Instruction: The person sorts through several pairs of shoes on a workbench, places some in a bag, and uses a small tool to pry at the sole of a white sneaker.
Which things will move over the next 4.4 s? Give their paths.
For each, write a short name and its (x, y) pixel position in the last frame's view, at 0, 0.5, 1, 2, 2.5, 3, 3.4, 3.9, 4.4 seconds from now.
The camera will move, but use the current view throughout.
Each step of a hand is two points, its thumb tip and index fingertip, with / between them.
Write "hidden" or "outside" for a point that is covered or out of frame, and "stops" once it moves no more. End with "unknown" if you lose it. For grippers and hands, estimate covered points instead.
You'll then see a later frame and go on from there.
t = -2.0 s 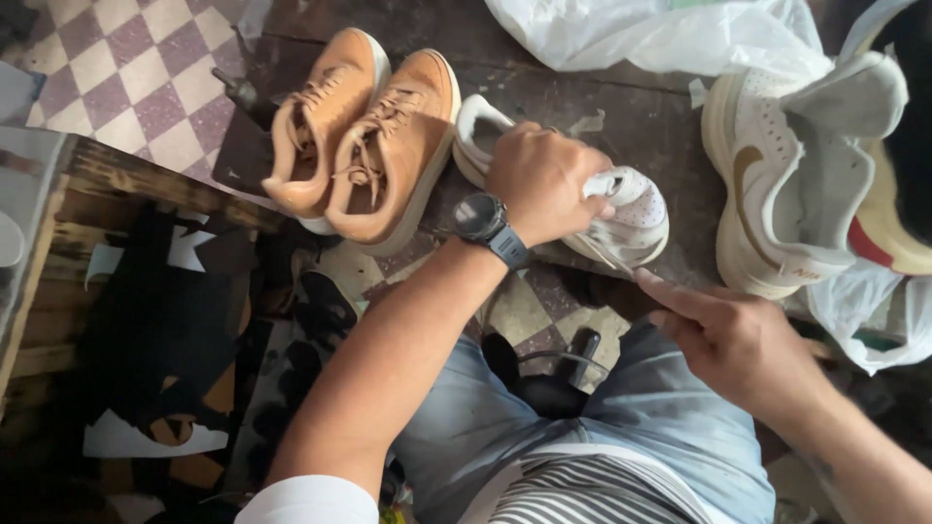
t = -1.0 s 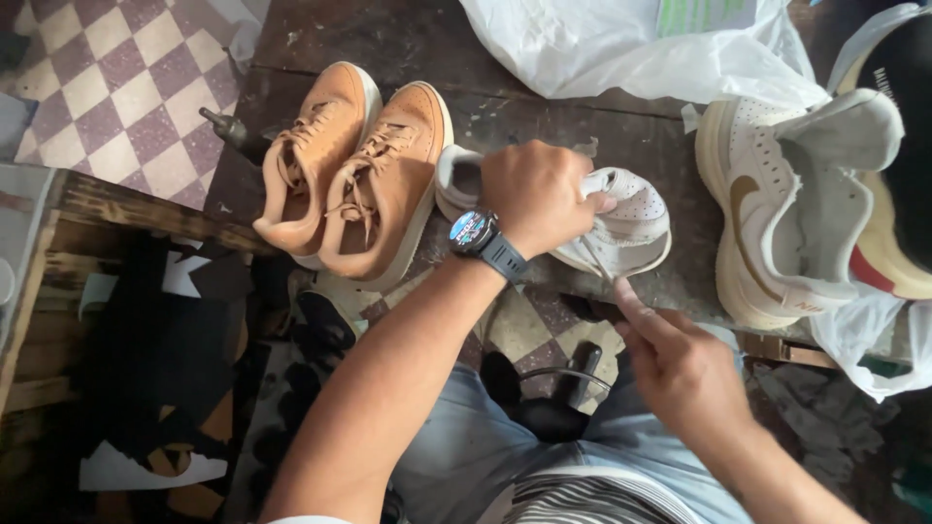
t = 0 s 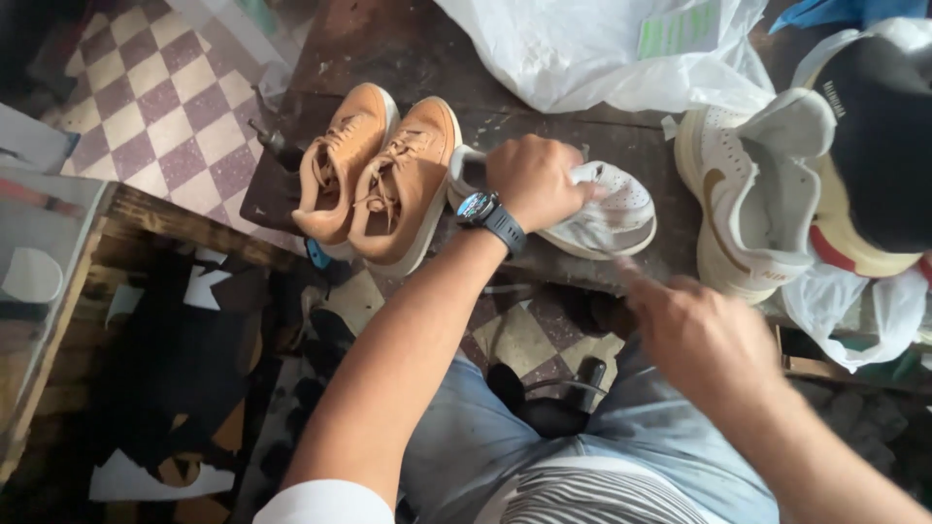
white sneaker with gold swoosh: (561, 204) (555, 195) (556, 200) (561, 196) (550, 221) (539, 222) (540, 214) stops
screwdriver with black and orange handle: (626, 266) (614, 253) (641, 252) (613, 243) (657, 363) (664, 354) (675, 288) (656, 274) (656, 275)
left hand: (595, 190)/(579, 173) (597, 185)/(581, 168) (603, 249)/(592, 155) (577, 181)/(601, 141) (571, 260)/(644, 232) (587, 266)/(603, 256) (584, 282)/(606, 245) (589, 269)/(611, 250) (594, 271)/(605, 262)
right hand: (626, 311)/(620, 296) (619, 296)/(616, 255) (653, 294)/(649, 284) (612, 273)/(608, 244) (671, 365)/(642, 325) (696, 419)/(678, 358) (707, 339)/(684, 296) (689, 317)/(660, 278) (675, 310)/(657, 279)

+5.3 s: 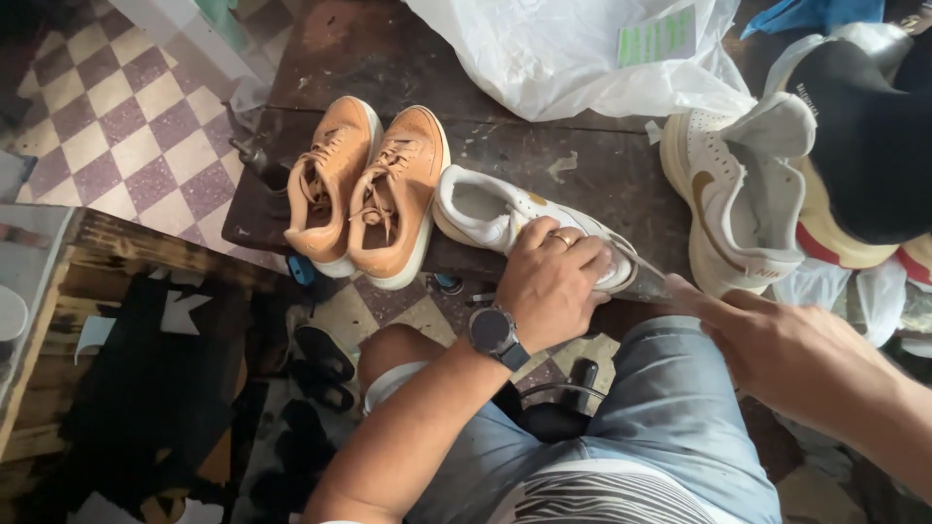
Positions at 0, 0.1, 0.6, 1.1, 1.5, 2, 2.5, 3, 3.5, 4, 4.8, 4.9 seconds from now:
screwdriver with black and orange handle: (663, 277) (669, 279) (653, 264) (656, 259) (654, 261) (644, 264) (633, 257) (630, 257) (630, 253) (630, 254) (662, 300) (664, 313)
left hand: (603, 295)/(603, 261) (602, 297)/(603, 260) (599, 289)/(608, 253) (598, 289)/(602, 254) (596, 287)/(604, 252) (587, 279)/(602, 255) (593, 268)/(598, 263) (602, 277)/(594, 271) (600, 280)/(596, 268) (600, 279)/(597, 269) (585, 302)/(599, 257) (575, 307)/(601, 243)
right hand: (705, 342)/(673, 280) (715, 348)/(681, 283) (704, 323)/(661, 270) (711, 311)/(666, 262) (691, 312)/(664, 265) (672, 304)/(649, 264) (665, 294)/(638, 259) (672, 298)/(640, 256) (660, 290)/(638, 266) (660, 289)/(629, 259) (688, 361)/(662, 296) (684, 369)/(666, 303)

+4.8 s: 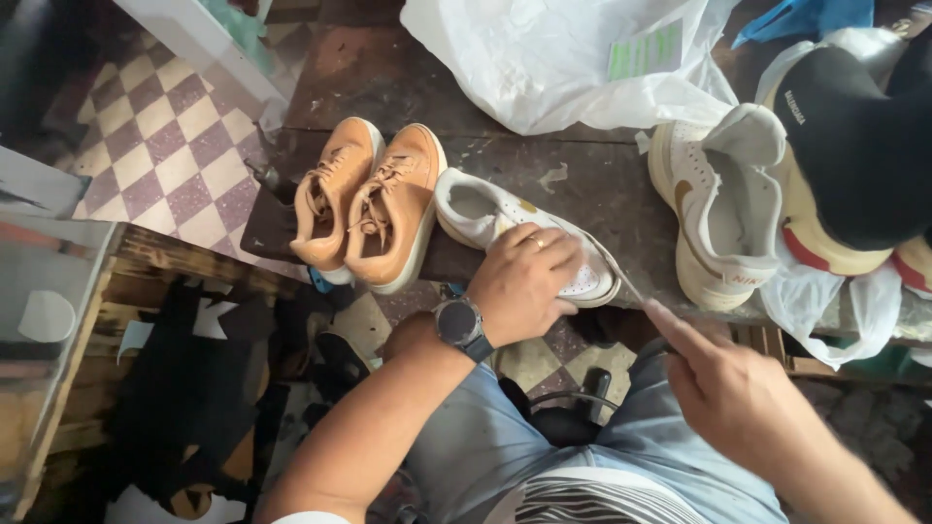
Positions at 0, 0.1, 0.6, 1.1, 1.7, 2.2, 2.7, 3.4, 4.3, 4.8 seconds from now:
white sneaker with gold swoosh: (524, 233) (525, 232) (524, 232) (525, 230) (519, 229) (521, 242) (521, 242) (536, 240) (547, 411) (519, 380)
screwdriver with black and orange handle: (642, 303) (644, 316) (629, 279) (625, 268) (617, 265) (629, 221) (627, 220) (608, 226) stops
left hand: (573, 306)/(584, 262) (565, 310)/(586, 248) (560, 292)/(579, 257) (572, 275)/(578, 269) (570, 288)/(577, 265) (561, 300)/(559, 255) (493, 282)/(531, 255) (529, 215)/(504, 213) (513, 339)/(539, 249) (488, 311)/(512, 263)
right hand: (671, 364)/(647, 300) (668, 372)/(651, 307) (668, 324)/(642, 282) (663, 318)/(633, 274) (644, 303)/(626, 268) (633, 263)/(632, 222) (641, 265)/(631, 226) (596, 285)/(610, 248) (580, 351)/(565, 341) (559, 357)/(544, 296)

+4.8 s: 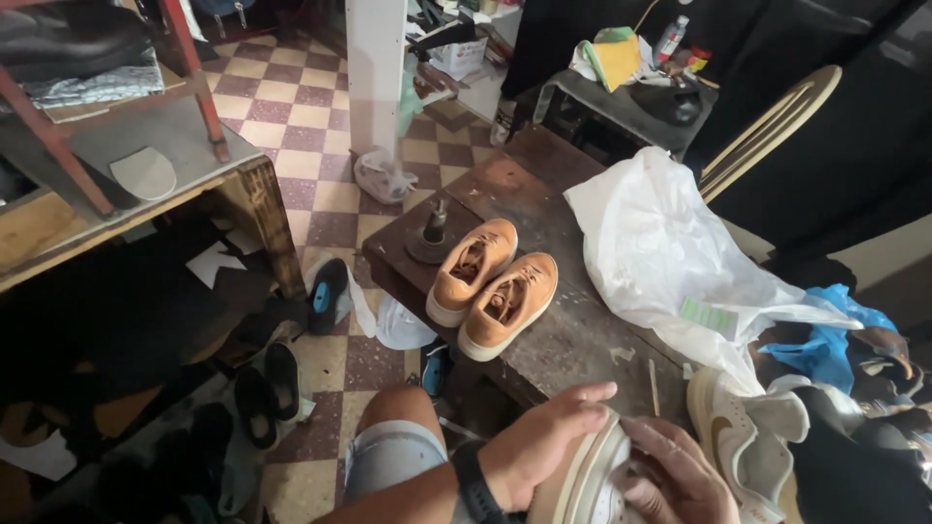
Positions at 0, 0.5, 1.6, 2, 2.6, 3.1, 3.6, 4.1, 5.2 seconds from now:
white sneaker with gold swoosh: (594, 480) (565, 479) (627, 519) outside outside outside outside outside (650, 519)
left hand: (602, 413)/(618, 391) (589, 422)/(596, 419) (628, 431)/(629, 442) (679, 454)/(674, 467) (680, 464)/(675, 459) (662, 452)/(667, 440) (604, 458)/(621, 446) (595, 447)/(613, 445) (591, 505)/(600, 480)
right hand: (627, 481)/(627, 429) (584, 472)/(602, 468) (640, 512)/(646, 513) (671, 520)/(667, 481) outside/(653, 519) outside/(642, 487) outside/(573, 520) outside/(573, 511) (668, 444)/(664, 439)

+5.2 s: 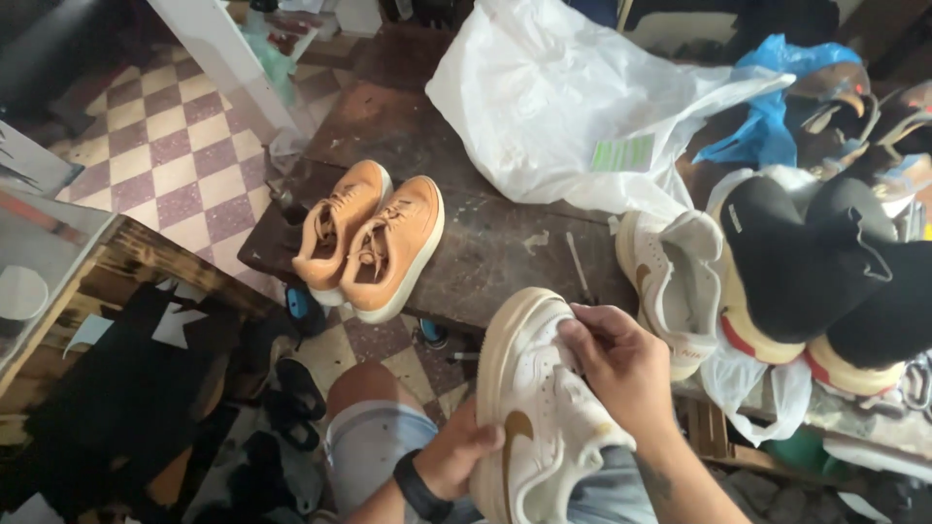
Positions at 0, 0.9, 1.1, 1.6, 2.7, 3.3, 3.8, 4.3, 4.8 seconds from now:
white sneaker with gold swoosh: (546, 415) (505, 204) stops
white sneaker with gold swoosh: (670, 288) (692, 343) (641, 362) (548, 375) (573, 387) (575, 328) (560, 324) (579, 319) (648, 213)
left hand: (500, 420)/(530, 379) (487, 195)/(480, 178) (563, 283)/(573, 248) (508, 315)/(496, 273) (490, 302)/(503, 260) (571, 418)/(494, 278) (541, 390)/(509, 284) (555, 387)/(542, 295) (498, 263)/(488, 233)
right hand: (568, 323)/(570, 316) (685, 454)/(704, 448) (690, 393)/(703, 378) (623, 489)/(640, 386) (627, 450)/(598, 404) (616, 423)/(582, 364) (575, 429)/(619, 356) (604, 420)/(630, 345) (673, 253)/(644, 232)

